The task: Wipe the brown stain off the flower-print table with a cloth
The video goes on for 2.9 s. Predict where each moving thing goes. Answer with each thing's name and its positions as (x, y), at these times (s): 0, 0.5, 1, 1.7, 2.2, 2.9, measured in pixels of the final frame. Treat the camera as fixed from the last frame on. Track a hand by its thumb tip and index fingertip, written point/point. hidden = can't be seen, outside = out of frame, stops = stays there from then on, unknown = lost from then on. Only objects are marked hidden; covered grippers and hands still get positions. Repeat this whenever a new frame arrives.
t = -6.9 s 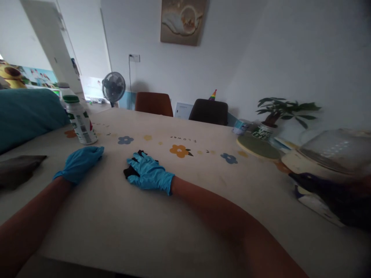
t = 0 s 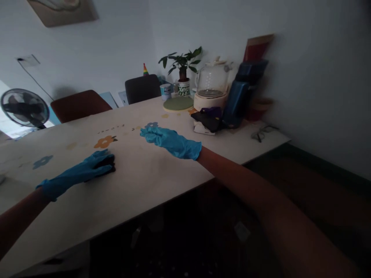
small black cloth: (107, 163) (107, 167) (151, 153) (147, 116) (171, 137) (166, 176)
left hand: (111, 164)/(112, 154) (103, 163)/(111, 160) (152, 152)/(158, 146) (148, 112)/(147, 118) (171, 134)/(175, 130) (167, 183)/(177, 170)
right hand: (143, 141)/(138, 133) (162, 120)/(155, 119) (165, 114)/(158, 120) (167, 114)/(162, 120) (181, 108)/(174, 110) (176, 113)/(172, 117)

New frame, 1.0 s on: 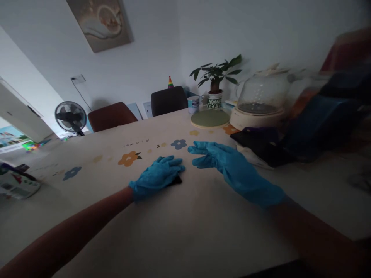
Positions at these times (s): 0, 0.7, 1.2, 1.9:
small black cloth: (176, 178) (172, 131) (201, 161) (199, 223)
left hand: (177, 178)/(184, 170) (173, 127)/(171, 133) (202, 158)/(206, 153) (201, 236)/(213, 215)
right hand: (204, 140)/(191, 145) (206, 140)/(196, 145) (225, 132)/(213, 133) (218, 139)/(209, 141)

